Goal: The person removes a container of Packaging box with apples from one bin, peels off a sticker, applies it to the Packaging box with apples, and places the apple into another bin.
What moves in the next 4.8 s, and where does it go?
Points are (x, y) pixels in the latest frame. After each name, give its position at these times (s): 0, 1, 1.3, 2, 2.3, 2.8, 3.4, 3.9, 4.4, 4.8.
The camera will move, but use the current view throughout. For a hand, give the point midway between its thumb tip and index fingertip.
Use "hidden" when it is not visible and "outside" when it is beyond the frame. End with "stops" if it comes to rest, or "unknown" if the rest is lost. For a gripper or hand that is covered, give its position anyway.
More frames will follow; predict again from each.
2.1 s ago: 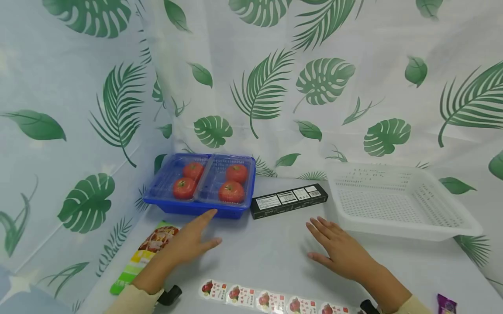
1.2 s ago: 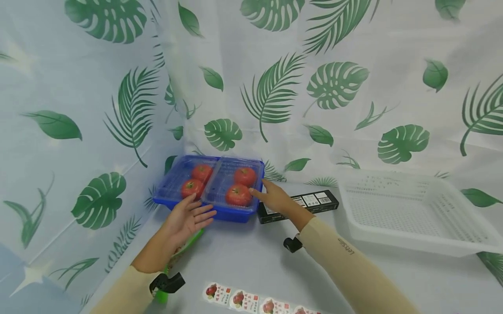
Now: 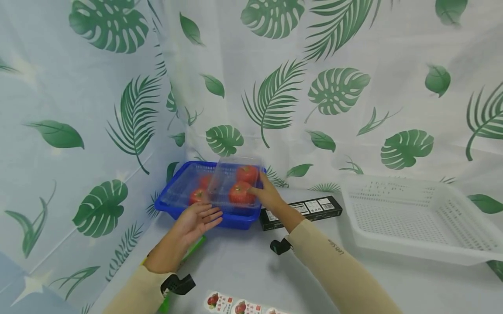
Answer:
clear plastic box with two apples: (237, 183) (233, 182) (235, 184) (240, 199) (246, 204) (262, 213) (277, 233) (289, 242) (298, 252) (304, 256)
left hand: (217, 203) (215, 191) (217, 192) (214, 197) (217, 196) (230, 200) (242, 210) (254, 219) (265, 224) (273, 228)
right hand: (262, 179) (267, 176) (272, 173) (292, 171) (297, 181) (306, 205) (322, 228) (342, 239) (353, 252) (358, 259)

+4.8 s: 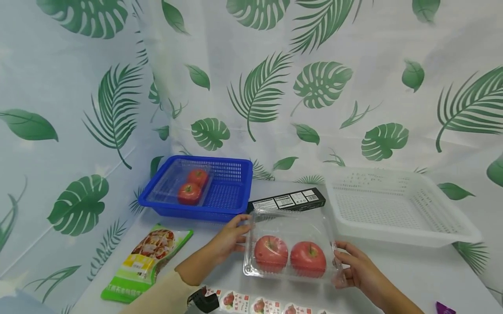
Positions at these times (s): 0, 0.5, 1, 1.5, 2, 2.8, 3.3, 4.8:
strip of apple stickers: (266, 306) (266, 306) (266, 306) (266, 306) (266, 306) (266, 306) outside (282, 306)
single apple sticker: (213, 294) (213, 294) (213, 294) (213, 294) (213, 294) (213, 294) (217, 296) (248, 267)
left hand: (261, 221) (263, 221) (263, 221) (263, 220) (257, 226) (228, 282) (228, 296) (266, 264)
right hand: (341, 246) (341, 248) (338, 246) (337, 245) (337, 242) (324, 240) (300, 251) (270, 269)

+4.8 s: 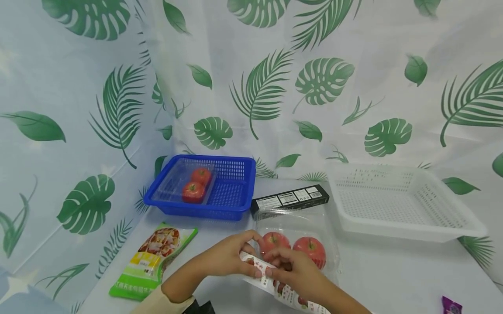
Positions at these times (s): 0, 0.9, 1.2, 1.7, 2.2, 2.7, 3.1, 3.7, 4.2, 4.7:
strip of apple stickers: (289, 295) (303, 299) (294, 297) (280, 295) (280, 296) (271, 297) (273, 295) (280, 300) (283, 300) (284, 299)
single apple sticker: (253, 263) (273, 271) (275, 270) (271, 265) (268, 272) (261, 273) (264, 277) (265, 276) (262, 275) (272, 261)
left hand: (271, 260) (271, 262) (275, 265) (278, 268) (275, 266) (271, 266) (263, 269) (251, 267) (242, 270) (233, 273)
right hand: (274, 265) (287, 269) (287, 267) (278, 272) (278, 271) (270, 278) (274, 279) (279, 281) (282, 277) (292, 265)

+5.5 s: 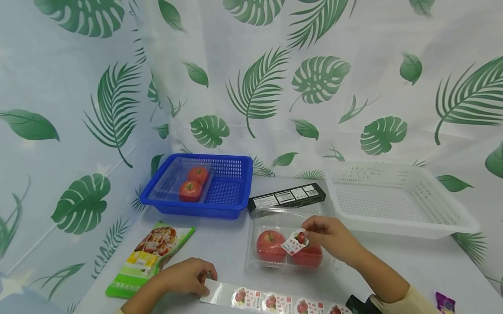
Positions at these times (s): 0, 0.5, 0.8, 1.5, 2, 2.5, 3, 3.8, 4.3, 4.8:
single apple sticker: (296, 242) (295, 240) (293, 238) (292, 233) stops
left hand: (221, 286) (230, 270) (246, 247) (262, 227) stops
right hand: (311, 232) (304, 226) (301, 225) (302, 222) (300, 222) stops

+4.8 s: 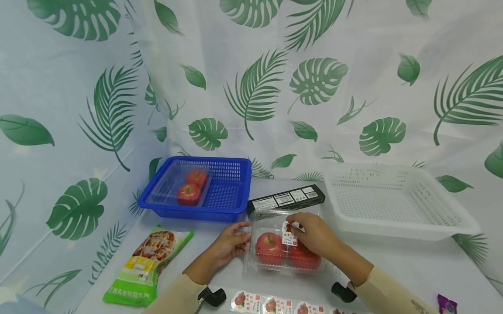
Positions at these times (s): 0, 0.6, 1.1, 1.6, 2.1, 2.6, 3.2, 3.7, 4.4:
left hand: (259, 229) (259, 229) (259, 229) (259, 229) (259, 228) (260, 230) (259, 231) (260, 231) (243, 234)
right hand: (296, 225) (296, 231) (297, 240) (305, 247) (314, 236) (301, 231) (307, 243) (315, 247) (340, 234)

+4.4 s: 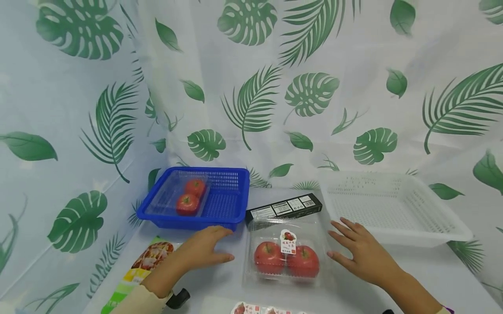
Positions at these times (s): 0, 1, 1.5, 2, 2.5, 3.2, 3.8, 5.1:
clear plastic box with two apples: (286, 252) (286, 252) (286, 252) (288, 254) (296, 253) (299, 268) (291, 247) (331, 195)
single apple sticker: (288, 242) (288, 242) (288, 242) (286, 246) (294, 247) (301, 264) (288, 242) (332, 187)
left hand: (242, 243) (256, 263) (262, 255) (262, 251) (263, 233) (274, 240) (260, 229) (306, 201)
right hand: (336, 241) (323, 231) (310, 224) (312, 227) (317, 218) (313, 227) (326, 213) (362, 199)

